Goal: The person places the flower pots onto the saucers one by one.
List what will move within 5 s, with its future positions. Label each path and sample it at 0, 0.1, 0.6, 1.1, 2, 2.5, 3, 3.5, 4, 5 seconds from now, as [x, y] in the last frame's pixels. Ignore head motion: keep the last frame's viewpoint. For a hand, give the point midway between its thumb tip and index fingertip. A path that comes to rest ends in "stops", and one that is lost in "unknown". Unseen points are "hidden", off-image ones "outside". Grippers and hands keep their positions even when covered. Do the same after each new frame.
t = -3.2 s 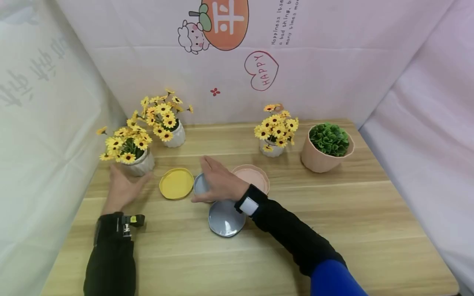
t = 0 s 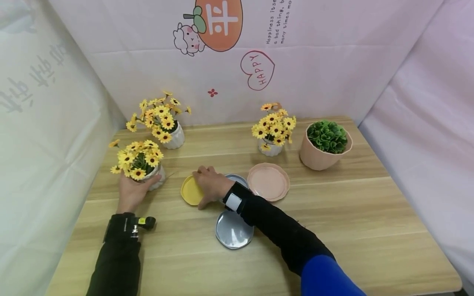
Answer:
white pot of yellow daisies: [145, 168] [147, 168] [155, 171] [168, 171] [186, 167] [191, 162] [191, 162] [190, 162] [194, 159] [217, 167]
yellow saucer: [197, 190] [198, 189] [204, 188] [212, 187] [225, 184] [231, 179] [230, 178] [228, 178] [225, 179] [222, 181]
gray round saucer: [233, 190] [234, 190] [240, 190] [247, 192] [259, 195] stops
pink scalloped saucer: [268, 183] [269, 182] [274, 181] [282, 181] [290, 180] stops
left hand: [152, 165] [154, 166] [163, 169] [176, 170] [196, 166] [200, 161] [200, 161] [198, 161] [202, 159] [226, 166]
right hand: [199, 192] [200, 191] [206, 190] [215, 190] [228, 186] [233, 182] [238, 179] [239, 180] [239, 184] [228, 182]

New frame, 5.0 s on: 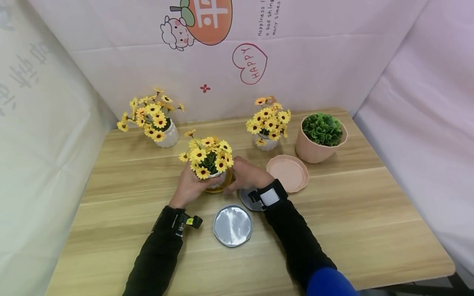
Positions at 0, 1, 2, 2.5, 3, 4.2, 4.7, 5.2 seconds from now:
white pot of yellow daisies: [211, 164] [214, 166] [213, 166] [212, 162] [212, 158] [210, 146] [208, 141] [208, 137]
yellow saucer: [217, 178] [217, 180] [216, 179] [215, 175] [215, 171] [213, 160] [211, 154] [210, 151]
left hand: [220, 163] [223, 165] [221, 168] [221, 165] [220, 161] [218, 148] [219, 145] [219, 144]
right hand: [224, 179] [219, 178] [220, 177] [222, 173] [220, 169] [220, 163] [220, 159] [219, 156]

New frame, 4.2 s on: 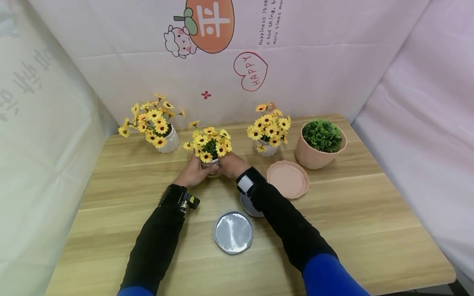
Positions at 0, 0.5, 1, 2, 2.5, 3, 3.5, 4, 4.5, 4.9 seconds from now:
white pot of yellow daisies: [211, 151] [209, 146] [208, 143] [207, 137] stops
yellow saucer: [214, 165] [212, 159] [211, 157] [209, 151] stops
gray faceted saucer: [233, 233] [233, 233] [233, 233] [233, 233] [233, 233] [233, 233] [233, 233] [234, 235] [229, 230] [223, 220]
left hand: [218, 153] [219, 150] [219, 149] [219, 144] [211, 139] [197, 150] [172, 144] [172, 135] [169, 137] [169, 140]
right hand: [221, 168] [221, 164] [219, 161] [218, 154] [219, 160] [221, 163] [232, 221] [235, 236] [229, 232] [222, 223]

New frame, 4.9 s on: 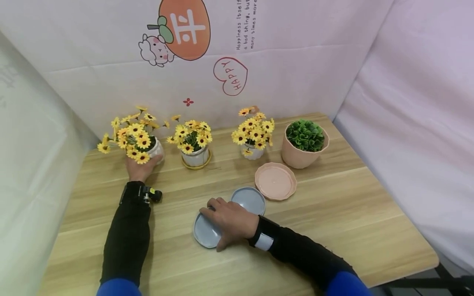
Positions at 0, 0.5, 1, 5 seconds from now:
white pot of spreading yellow daisies: [143, 144] [143, 149] [143, 156] hidden
gray faceted saucer: [213, 228] [207, 219] [205, 214] [200, 198]
left hand: [152, 149] [152, 154] [154, 161] unknown
right hand: [212, 231] [208, 221] [206, 215] [210, 201]

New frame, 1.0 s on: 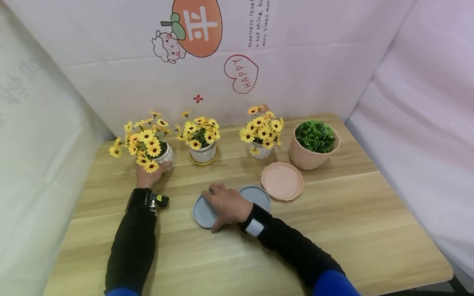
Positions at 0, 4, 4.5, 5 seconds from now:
white pot of spreading yellow daisies: [153, 150] hidden hidden [166, 173]
gray faceted saucer: [210, 210] [205, 195] stops
right hand: [211, 212] [216, 198] stops

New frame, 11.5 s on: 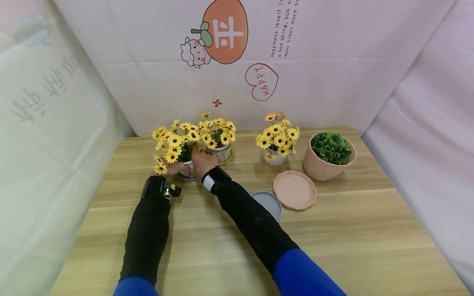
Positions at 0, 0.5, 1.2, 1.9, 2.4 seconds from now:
right hand: [197, 157] [197, 153] [197, 165] [254, 177] [285, 158]

